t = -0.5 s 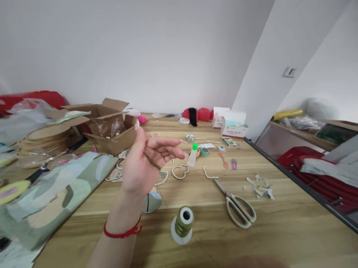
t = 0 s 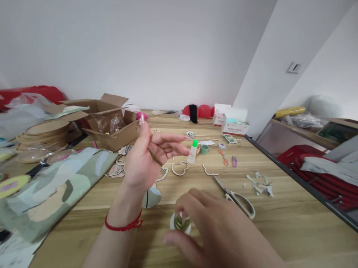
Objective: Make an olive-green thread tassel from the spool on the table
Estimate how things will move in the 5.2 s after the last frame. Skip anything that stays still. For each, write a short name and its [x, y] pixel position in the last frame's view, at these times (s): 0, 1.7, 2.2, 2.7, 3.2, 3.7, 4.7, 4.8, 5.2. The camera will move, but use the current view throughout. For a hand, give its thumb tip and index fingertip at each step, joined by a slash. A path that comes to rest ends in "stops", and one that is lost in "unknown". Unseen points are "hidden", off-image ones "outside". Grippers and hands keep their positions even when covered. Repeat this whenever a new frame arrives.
looped olive-green thread bundle: [155, 158] [167, 182] [172, 165] [182, 197] [159, 154] [175, 191] [162, 155] [167, 159] [159, 157]
right hand: [166, 240]/[174, 228] [185, 183]/[183, 195] [205, 171]/[204, 190] [186, 176]/[191, 189] [191, 177]/[198, 194] [183, 173]/[188, 185] [191, 178]/[201, 190] [192, 174]/[196, 187] [193, 166]/[195, 179]

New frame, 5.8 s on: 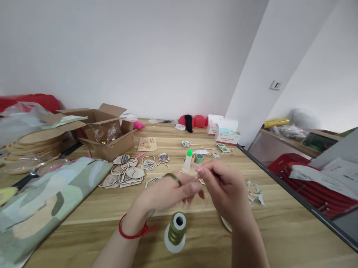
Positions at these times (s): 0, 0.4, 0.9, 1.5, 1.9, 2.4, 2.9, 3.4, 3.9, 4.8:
looped olive-green thread bundle: [173, 177] [179, 198] [166, 183] [158, 181] [181, 202] [193, 217] [163, 182] [137, 171] [169, 179] [172, 189]
left hand: [202, 186]/[196, 205] [218, 235]/[199, 254] [197, 187]/[171, 217] [192, 181]/[166, 224] [228, 244]/outside outside [192, 169]/[204, 200] [156, 145]/[176, 160] [200, 185]/[192, 218] [162, 158]/[202, 201]
right hand: [197, 168]/[199, 184] [183, 171]/[191, 186] [179, 171]/[185, 183] [180, 168]/[185, 178] [182, 163]/[185, 174] [180, 162]/[183, 174] [174, 185]/[175, 192] [175, 190]/[180, 198] [193, 173]/[196, 185] [176, 185]/[183, 195]

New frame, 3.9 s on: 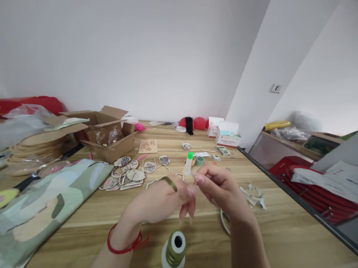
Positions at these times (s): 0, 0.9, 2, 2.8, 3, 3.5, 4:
looped olive-green thread bundle: [169, 182] [172, 192] [177, 200] [145, 176] [130, 171] [149, 168] [161, 178]
left hand: [200, 189]/[192, 222] [162, 161]/[202, 205] [148, 171]/[201, 226] [122, 158]/[149, 124] [126, 176]/[117, 108] [178, 162]/[181, 143] [187, 185]/[176, 219]
right hand: [193, 177]/[196, 188] [177, 189]/[184, 198] unknown

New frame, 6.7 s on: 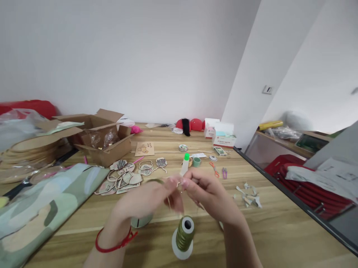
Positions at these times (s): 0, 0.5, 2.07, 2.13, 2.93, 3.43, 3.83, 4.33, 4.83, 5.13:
looped olive-green thread bundle: [155, 181] [140, 182] [169, 197] [176, 208] [135, 186] [113, 176] [169, 196] [177, 194] [159, 177] [142, 169]
left hand: [177, 174]/[184, 216] [107, 157]/[176, 174] [200, 204]/[203, 249] [202, 220]/outside [104, 148]/[139, 166] [125, 152]/[163, 163] unknown
right hand: [180, 182]/[185, 194] [167, 194]/[175, 201] [178, 179]/[192, 196] [174, 182]/[189, 196] [157, 201]/[170, 207] [171, 187]/[189, 200] [190, 173]/[201, 195] [193, 170]/[200, 191] [208, 163]/[211, 183] [216, 165]/[221, 185]

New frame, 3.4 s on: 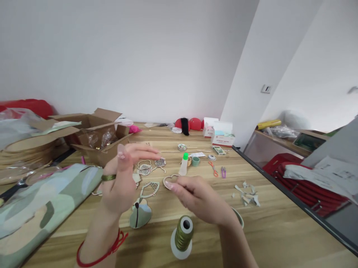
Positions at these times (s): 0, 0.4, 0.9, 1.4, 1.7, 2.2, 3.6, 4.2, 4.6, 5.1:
looped olive-green thread bundle: [109, 177] [168, 197] [175, 194] [157, 177] [139, 169] [141, 170] [170, 209] [125, 172] [127, 167] [153, 174]
right hand: [169, 187]/[188, 200] [188, 173]/[199, 195] [191, 170]/[199, 192] [207, 162]/[210, 183] [215, 165]/[220, 184] [216, 165]/[217, 184] [177, 170]/[182, 179] [167, 191]/[171, 189] [171, 197]/[172, 200] [186, 184]/[193, 196]

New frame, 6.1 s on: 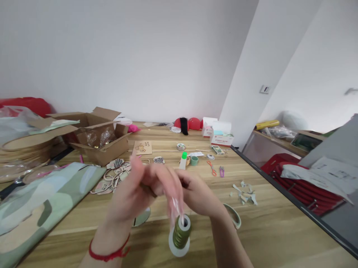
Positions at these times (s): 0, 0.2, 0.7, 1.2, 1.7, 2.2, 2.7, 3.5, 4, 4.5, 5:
looped olive-green thread bundle: [150, 191] [132, 170] [131, 171] [121, 172] [135, 168] [173, 198] [150, 199] [156, 180] [165, 197] [117, 178] [150, 175]
left hand: [140, 157]/[177, 206] [124, 137]/[151, 145] [134, 140]/[145, 146] [107, 136]/[96, 142] [127, 137]/[153, 150] [184, 214]/outside [112, 159]/[162, 202] [181, 181]/[177, 211] [191, 212]/[196, 252] [90, 154]/[123, 185] [133, 171]/[147, 124]
right hand: [165, 186]/[172, 193] [162, 193]/[168, 201] [168, 187]/[176, 197] [182, 178]/[187, 188] [176, 193]/[181, 201] [180, 186]/[183, 193] [167, 183]/[174, 192] [175, 180]/[175, 188] [172, 180]/[175, 188] [162, 190]/[161, 197] [165, 194]/[169, 179]

